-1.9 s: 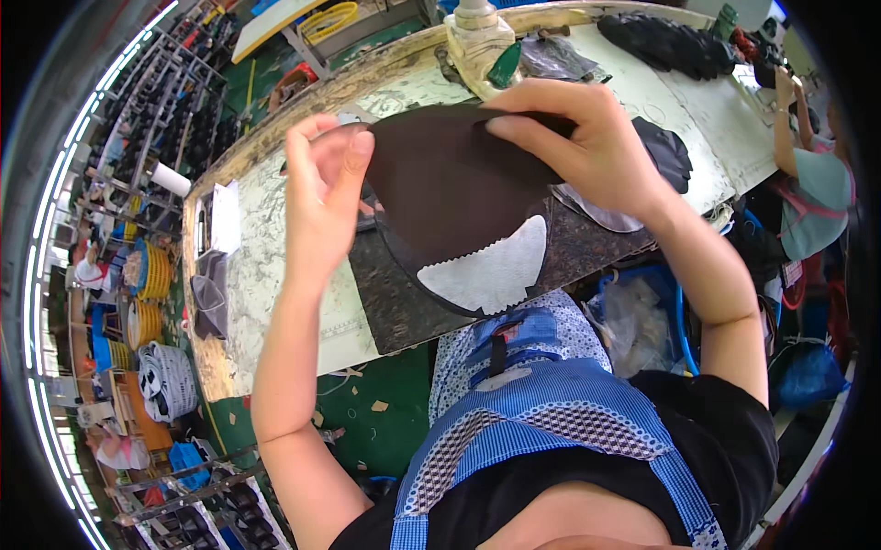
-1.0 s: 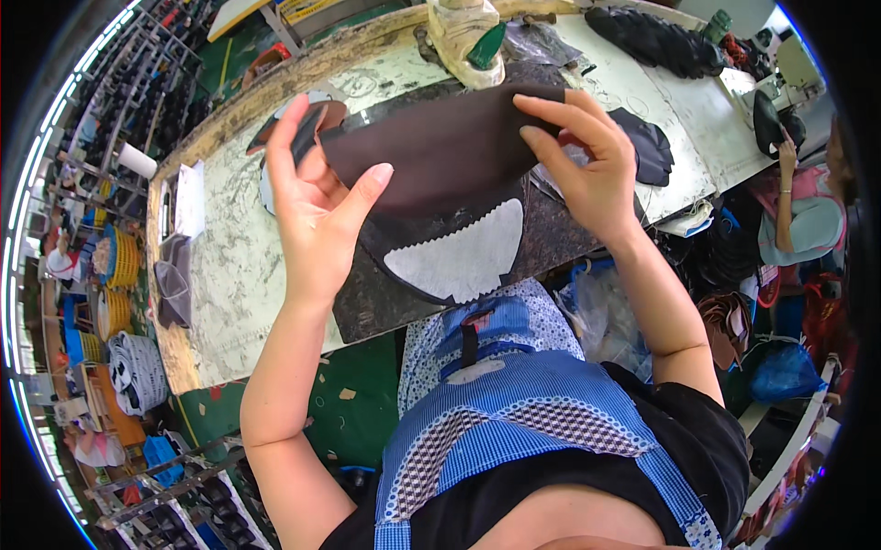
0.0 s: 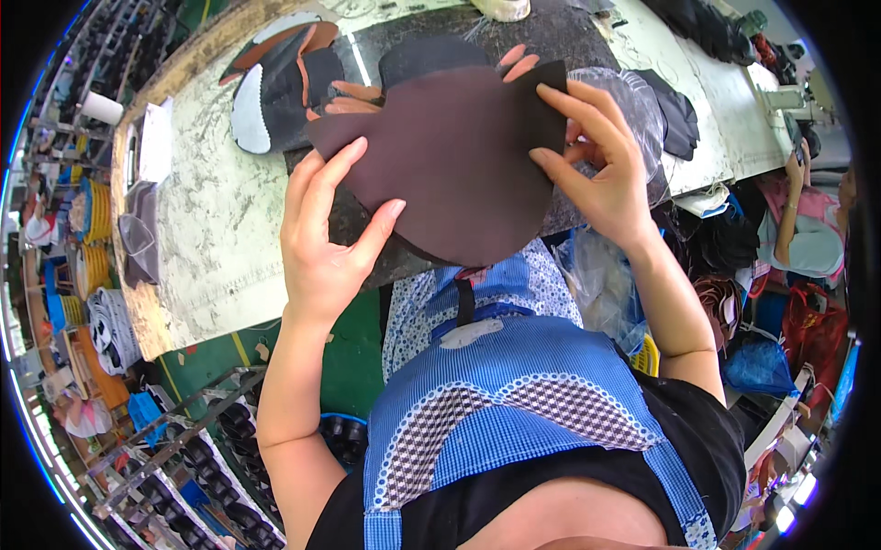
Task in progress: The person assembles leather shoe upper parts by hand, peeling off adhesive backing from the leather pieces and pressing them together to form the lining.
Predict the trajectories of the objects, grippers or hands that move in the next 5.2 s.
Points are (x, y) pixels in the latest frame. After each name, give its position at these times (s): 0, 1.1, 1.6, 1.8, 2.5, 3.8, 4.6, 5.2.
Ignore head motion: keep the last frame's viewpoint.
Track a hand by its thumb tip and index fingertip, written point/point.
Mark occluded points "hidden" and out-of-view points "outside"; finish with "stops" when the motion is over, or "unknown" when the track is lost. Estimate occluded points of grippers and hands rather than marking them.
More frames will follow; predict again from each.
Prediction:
dark brown lining piece: (626, 117) (626, 117) (632, 98) (746, 78) (652, 53) (753, 209) (576, 400) (512, 120)
leather shoe upper with white toe patch: (278, 99) (290, 91) (457, 141) (459, 140) (488, 159) stops
left hand: (386, 200)/(365, 145) (241, 147)/(238, 122) (497, 251)/(527, 237) (499, 258)/(518, 245) (536, 29)/(548, 60) (614, 118)/(671, 98) (560, 460)/(550, 480) (373, 23)/(350, 20)
right hand: (543, 153)/(542, 90) (652, 132)/(643, 118) (613, 156)/(617, 151) (678, 92)/(666, 97) (583, 72)/(568, 19) (636, 118)/(599, 99) (612, 293)/(609, 290) (577, 113)/(566, 87)

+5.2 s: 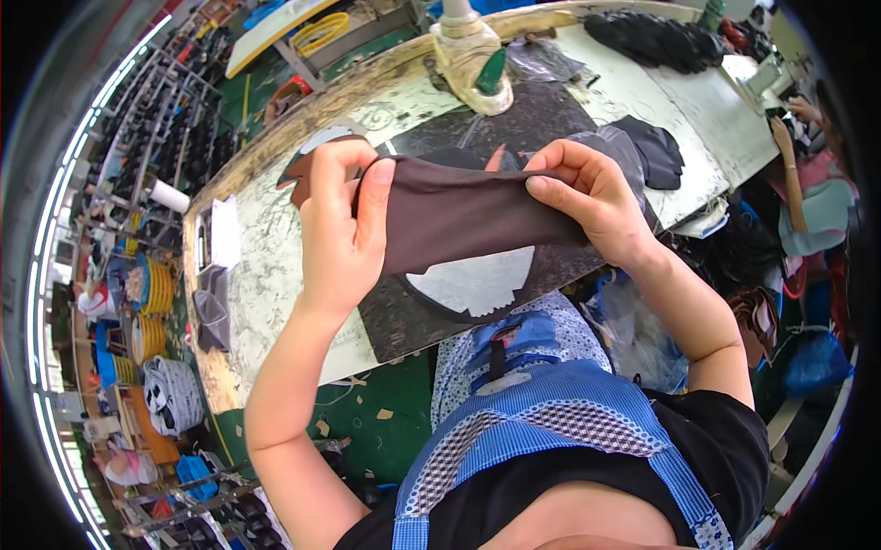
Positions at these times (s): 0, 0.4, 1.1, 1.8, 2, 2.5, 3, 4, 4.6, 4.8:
dark brown lining piece: (461, 213) (414, 251) (431, 222) (430, 259) (429, 259) (445, 243) (466, 205) (393, 175) (392, 202) (470, 150)
left hand: (384, 161)/(370, 159) (370, 188)/(351, 176) (431, 224)/(409, 163) (410, 256)/(414, 241) (406, 247)/(413, 233) (421, 221)/(433, 185) (436, 172)/(433, 154) (339, 128)/(338, 109) (340, 157)/(298, 117) (478, 141)/(469, 76)
right hand: (534, 188)/(526, 169) (512, 253)/(485, 214) (478, 221)/(469, 209) (469, 243)/(470, 227) (473, 240)/(478, 225) (499, 186)/(498, 170) (507, 136)/(507, 131) (467, 126)/(462, 117) (421, 117)/(414, 110) (447, 67)/(418, 59)

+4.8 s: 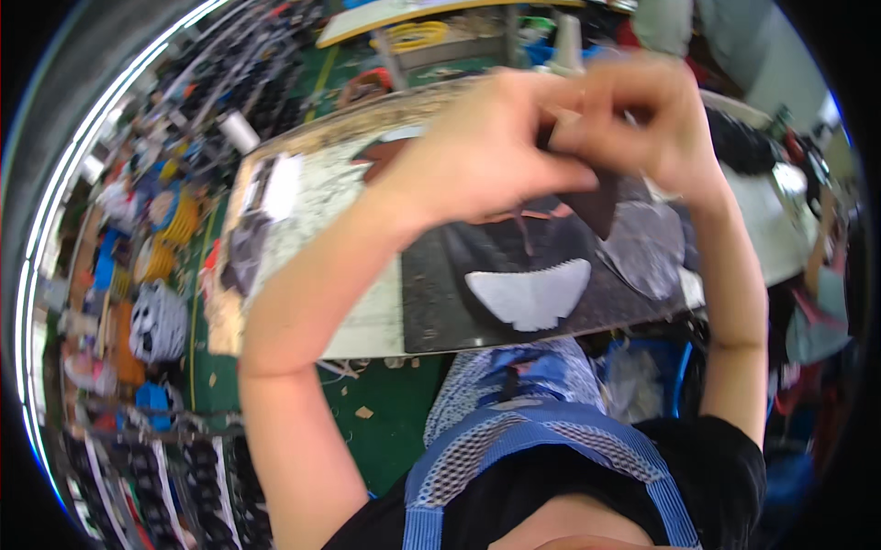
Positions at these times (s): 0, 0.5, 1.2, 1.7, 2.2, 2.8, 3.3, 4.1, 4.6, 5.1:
dark brown lining piece: (589, 186) (547, 211) (527, 264) (523, 264) (529, 262) (529, 261) (517, 273) (517, 273) hidden hidden
dark brown lining piece: (643, 247) (643, 247) (643, 247) (643, 247) (643, 247) (643, 247) (643, 247) (643, 247) (641, 233) (603, 178)
leather shoe upper with white toe patch: (385, 155) (385, 155) (385, 155) (385, 155) (385, 155) (385, 155) (378, 169) (540, 252) (538, 252) (548, 263)
left hand: (587, 182)/(591, 129) (470, 155)/(492, 154) (474, 287)/(468, 248) (473, 278)/(470, 241) (531, 299)/(536, 253) (535, 291)/(527, 245) (431, 147)/(419, 143) (383, 207)/(359, 185) (528, 320)/(544, 293) (612, 221)/(616, 218)
right hand: (587, 116)/(563, 100) (616, 218)/(620, 176) (597, 279)/(594, 234) (582, 267)/(578, 224) (573, 266)/(578, 227) (549, 307)/(551, 247) (614, 218)/(608, 180) (594, 300)/(571, 322) (650, 275)/(655, 273) (627, 210)/(603, 187)

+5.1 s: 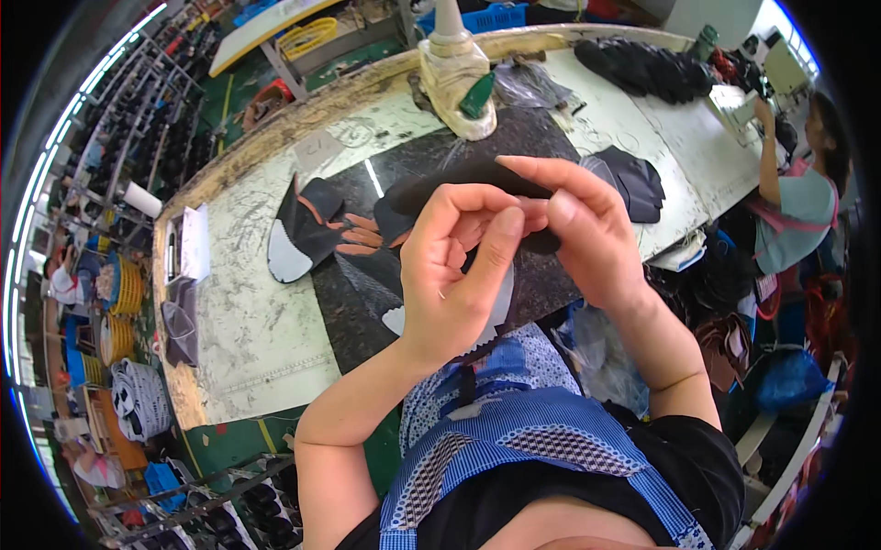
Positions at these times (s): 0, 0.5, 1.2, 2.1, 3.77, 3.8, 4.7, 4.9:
dark brown lining piece: (475, 186) (452, 226) (498, 273) (603, 404) (423, 207) (423, 210) (430, 282) (431, 279)
left hand: (516, 217)/(521, 209) (424, 176)/(440, 184) (457, 232)/(468, 181) (534, 381)/(522, 377) (377, 222)/(327, 170) (378, 235)/(333, 182) (394, 308)/(374, 267) (381, 284)/(362, 255)
right hand: (534, 196)/(499, 173) (464, 186)/(438, 159) (480, 220)/(470, 221) (638, 252)/(584, 274) (516, 200)/(510, 146) (517, 204)/(509, 148) (509, 261)/(493, 204) (505, 256)/(491, 203)

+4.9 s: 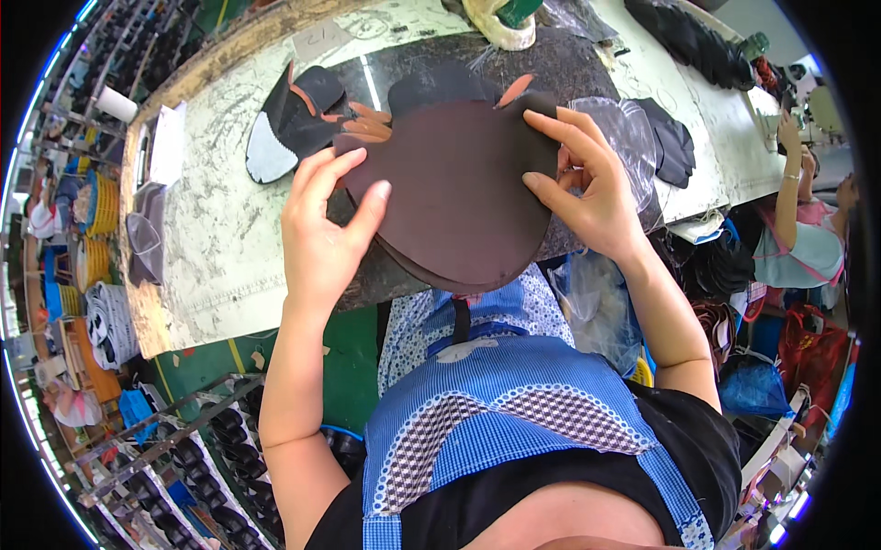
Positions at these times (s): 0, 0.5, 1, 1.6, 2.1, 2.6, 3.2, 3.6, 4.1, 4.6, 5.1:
dark brown lining piece: (619, 144) (619, 144) (619, 144) (597, 135) (584, 126) (576, 137) (622, 201) (596, 184) (583, 437) (579, 178) (483, 102)
leather shoe upper with white toe patch: (289, 124) (289, 124) (302, 120) (461, 166) (448, 172) stops
left hand: (382, 191)/(365, 153) (461, 247)/(468, 179) (264, 174)/(258, 153) (488, 276)/(497, 236) (584, 108)/(587, 104) (548, 63)/(554, 74) (545, 173)/(599, 162) (578, 203)/(606, 196) (568, 473)/(584, 495) (620, 74)/(584, 92) (370, 36)/(346, 23)
right hand: (537, 181)/(532, 117) (542, 115)/(555, 77) (465, 276)/(440, 195) (610, 176)/(616, 174) (619, 120)/(587, 68) (582, 76)/(556, 49) (620, 136)/(594, 138) (603, 148)/(586, 154) (593, 306)/(589, 310) (702, 181)/(606, 168) (543, 16)/(527, 7)

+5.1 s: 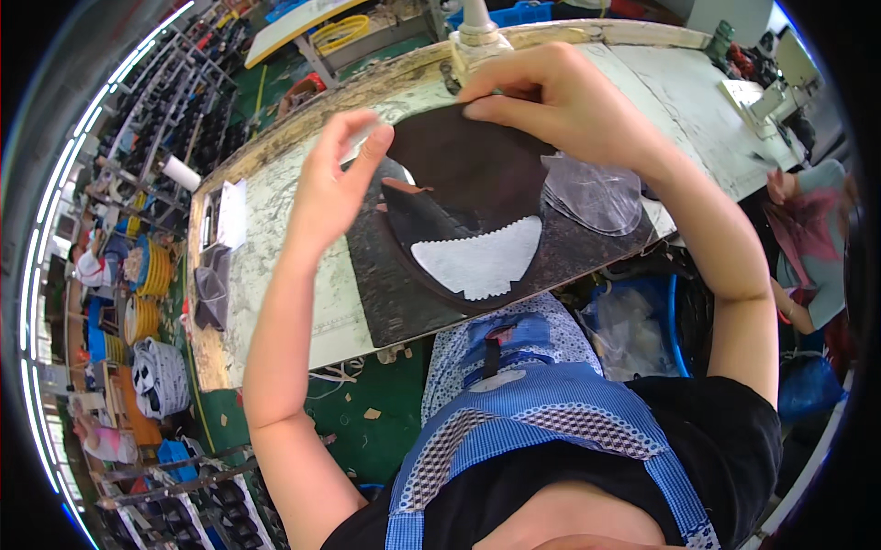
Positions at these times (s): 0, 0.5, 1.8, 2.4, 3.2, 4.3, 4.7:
dark brown lining piece: (468, 168) (578, 400) (574, 418) (580, 418) (600, 395) (474, 252) (473, 230)
left hand: (391, 133)/(375, 124) (551, 427)/(584, 411) (542, 486)/(593, 465) (530, 504)/(555, 494) (551, 449)/(572, 434) (406, 284)/(383, 221) (423, 250)/(414, 207)
right hand: (487, 102)/(481, 97) (722, 192)/(692, 198) (628, 347)/(626, 349) (577, 355)/(578, 356) (583, 320)/(552, 327) (585, 260)/(578, 179) (545, 230)/(530, 181)

